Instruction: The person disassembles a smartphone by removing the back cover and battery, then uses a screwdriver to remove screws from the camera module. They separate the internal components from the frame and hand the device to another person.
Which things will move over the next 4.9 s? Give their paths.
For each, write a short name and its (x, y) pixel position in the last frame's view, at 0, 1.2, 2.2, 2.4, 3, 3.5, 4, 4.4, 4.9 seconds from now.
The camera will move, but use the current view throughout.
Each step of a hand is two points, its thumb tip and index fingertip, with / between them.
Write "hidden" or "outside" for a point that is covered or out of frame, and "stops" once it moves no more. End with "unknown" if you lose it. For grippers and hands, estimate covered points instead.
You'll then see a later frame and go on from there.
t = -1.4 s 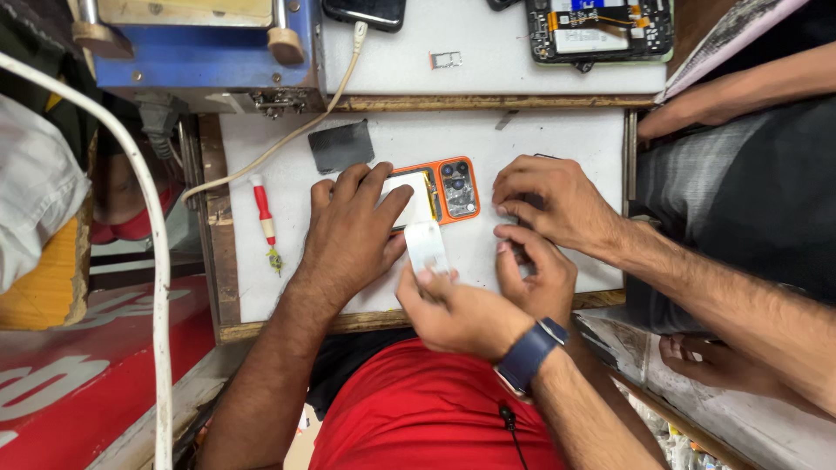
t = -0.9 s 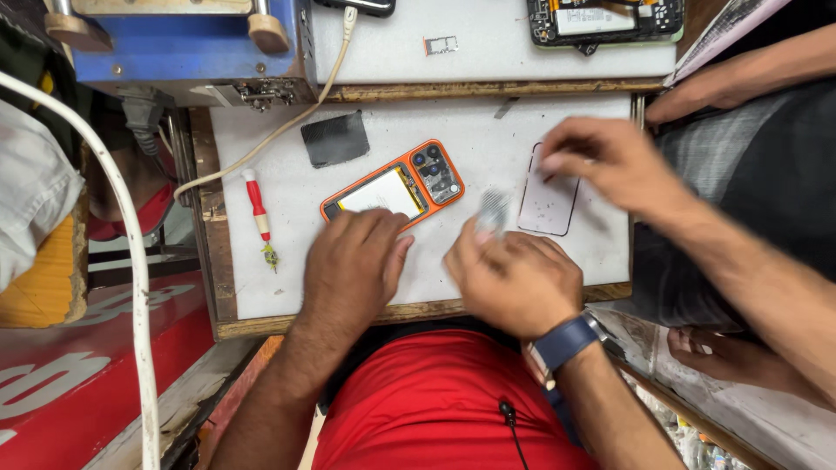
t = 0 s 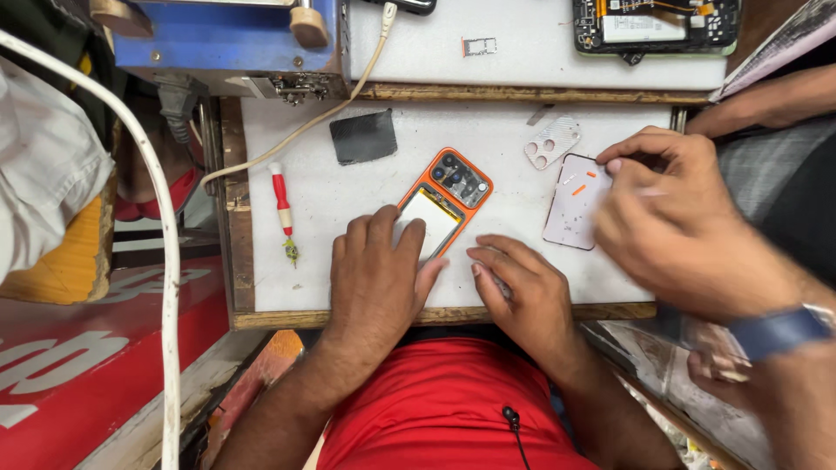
clear protective film: (460, 179) (463, 182) (461, 189) (461, 191) (462, 187) (471, 173) (481, 153) (411, 287) hidden
left hand: (440, 267)/(416, 225) (454, 214)/(429, 148) (466, 249)/(424, 177) (464, 249)/(425, 178) (465, 250)/(423, 177) (468, 250)/(427, 179) (464, 252)/(418, 178) (390, 283)/(405, 263) (170, 249)/(187, 281)
right hand: (479, 267)/(473, 251) (498, 239)/(480, 203) (473, 184)/(477, 182) (471, 178)/(478, 176) (471, 195)/(478, 181) (479, 155)/(487, 161) (496, 156)/(507, 161) (440, 291)/(424, 263) (449, 288)/(436, 276)

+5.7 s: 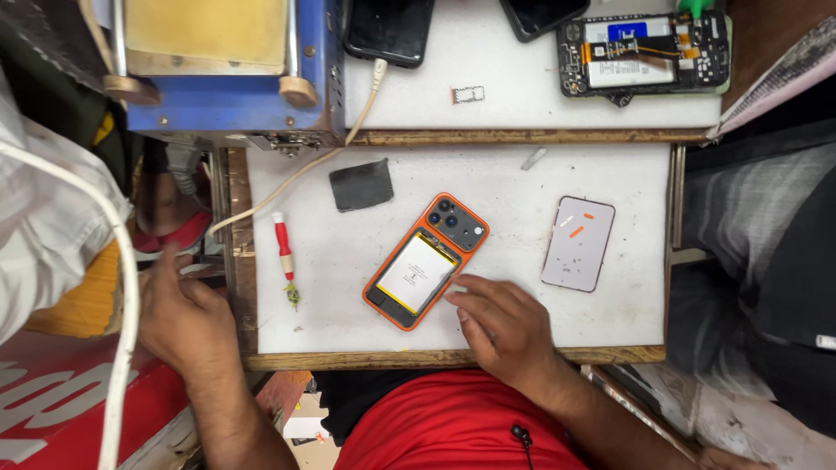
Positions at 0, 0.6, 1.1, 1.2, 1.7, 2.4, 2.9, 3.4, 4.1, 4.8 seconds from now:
red and white screwdriver: (285, 258) (326, 243) (438, 215) (439, 215) hidden hidden hidden hidden hidden (435, 213)
left hand: (182, 275)/(170, 246) (339, 257)/(311, 199) (451, 214)/(438, 181) (453, 212)/(441, 181) (461, 236)/(470, 221) (464, 216)/(456, 197) (459, 209)/(442, 194) (469, 209)/(446, 189) (455, 219)/(457, 191) (447, 210)/(442, 177)
right hand: (459, 313)/(447, 293) (441, 320)/(435, 300) (443, 315)/(438, 297) (443, 314)/(437, 295) (442, 312)/(438, 294) (445, 315)/(437, 295) (447, 313)/(441, 295) (448, 310)/(442, 295) (453, 305)/(447, 289) (479, 283)/(475, 268)

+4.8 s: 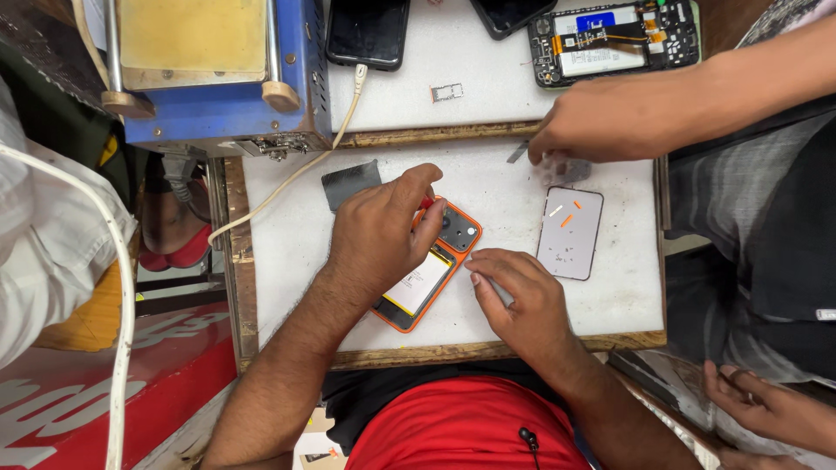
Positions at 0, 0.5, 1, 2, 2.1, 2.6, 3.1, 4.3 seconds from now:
red and white screwdriver: (426, 205) (425, 205) (467, 226) hidden hidden hidden hidden hidden
left hand: (441, 205)/(433, 172) (440, 206)/(432, 173) (479, 230)/(475, 197) (489, 232)/(490, 218) (488, 227)/(492, 216) (502, 250)/(517, 228) (495, 246)/(498, 234) (497, 226)/(479, 212)
right hand: (477, 277)/(472, 262) (476, 277)/(470, 262) (466, 286)/(464, 267) (459, 296)/(458, 276) stops

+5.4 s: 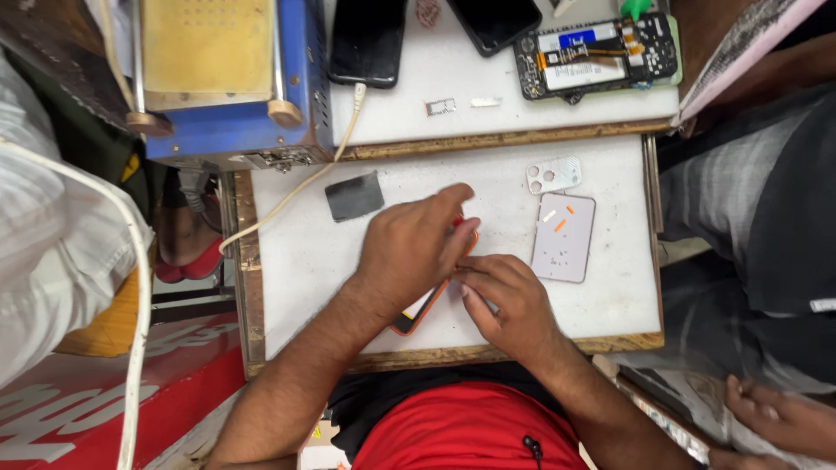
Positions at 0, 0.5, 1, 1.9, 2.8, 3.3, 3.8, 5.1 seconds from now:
orange smartphone with exposed battery: (422, 266) (416, 269) (434, 272) (473, 272) (452, 263) (451, 261) (518, 266) (503, 291)
red and white screwdriver: (457, 225) (426, 262) (399, 294) (415, 299) (435, 257) (445, 249) (383, 289) (455, 229)
left hand: (475, 225)/(466, 194) (425, 321)/(383, 261) (429, 324)/(404, 273) (450, 317)/(453, 270) (443, 267)/(444, 207) (453, 245)/(440, 208) (419, 267)/(417, 234) (479, 239)/(443, 225)
right hand: (464, 287)/(459, 273) (492, 272)/(485, 252) (473, 298)/(505, 227) (467, 293)/(511, 206) (417, 305)/(482, 201) (421, 307)/(473, 204) (564, 256)/(513, 200) (549, 260)/(517, 225)

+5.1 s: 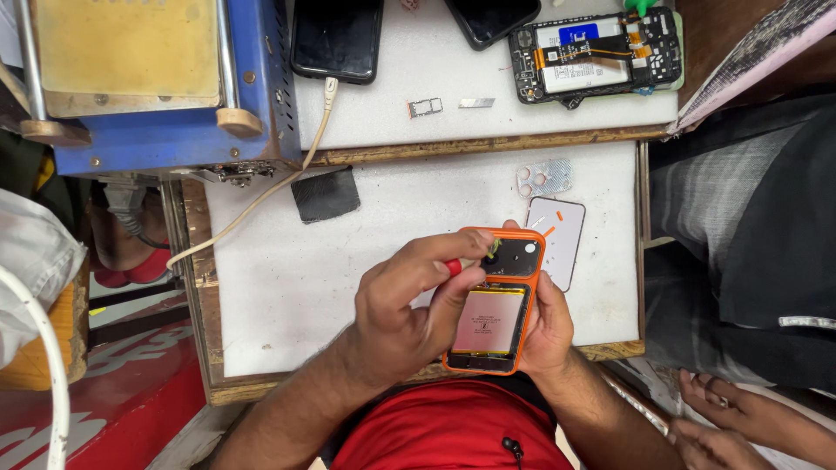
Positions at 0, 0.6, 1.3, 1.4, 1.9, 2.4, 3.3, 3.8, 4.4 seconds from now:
orange smartphone with exposed battery: (494, 300) (492, 298) (502, 302) (501, 300) (486, 312) (486, 307) (494, 313) (494, 317) (480, 314)
red and white screwdriver: (458, 265) (463, 263) (388, 264) (383, 267) (456, 272) (501, 282) (383, 260) (323, 237) (318, 259)
left hand: (484, 272)/(446, 265) (488, 267)/(470, 268) (417, 263)/(355, 242) (413, 271)/(350, 242) (487, 282)/(449, 254) (528, 291)/(521, 283) (414, 259)/(345, 216) (356, 262)/(332, 220) (484, 306)/(503, 283)
right hand: (543, 270)/(509, 230) (542, 272)/(506, 233) (551, 266)/(510, 224) (552, 268)/(512, 225) (531, 264)/(507, 251) (535, 250)/(517, 241) (541, 272)/(496, 230) (539, 278)/(496, 236) (512, 276)/(489, 243)

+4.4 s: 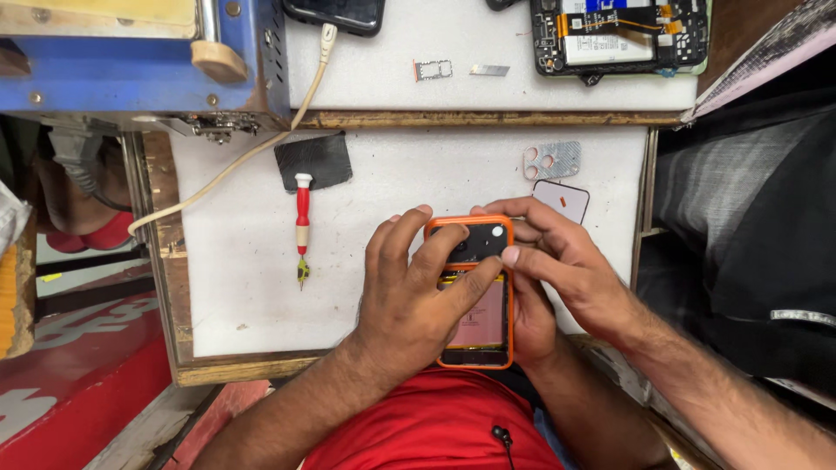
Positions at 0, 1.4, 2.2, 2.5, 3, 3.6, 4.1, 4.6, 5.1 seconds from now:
red and white screwdriver: (302, 228) (302, 228) (342, 286) (408, 299) (413, 288) (409, 286) (409, 294) (418, 296) (456, 312)
left hand: (476, 283)/(498, 259) (432, 272)/(443, 227) (373, 288)/(354, 267) (437, 301)/(410, 280) (440, 286)/(411, 275) (431, 285)/(408, 271) (439, 290)/(412, 277) (448, 292)/(418, 280) (482, 305)/(455, 296)
right hand: (507, 253)/(482, 218) (474, 290)/(464, 245) (475, 262)/(431, 239) (491, 263)/(461, 239) (514, 262)/(477, 219) (520, 256)/(473, 218) (520, 255)/(473, 218) (521, 248)/(474, 218) (526, 259)/(478, 227)

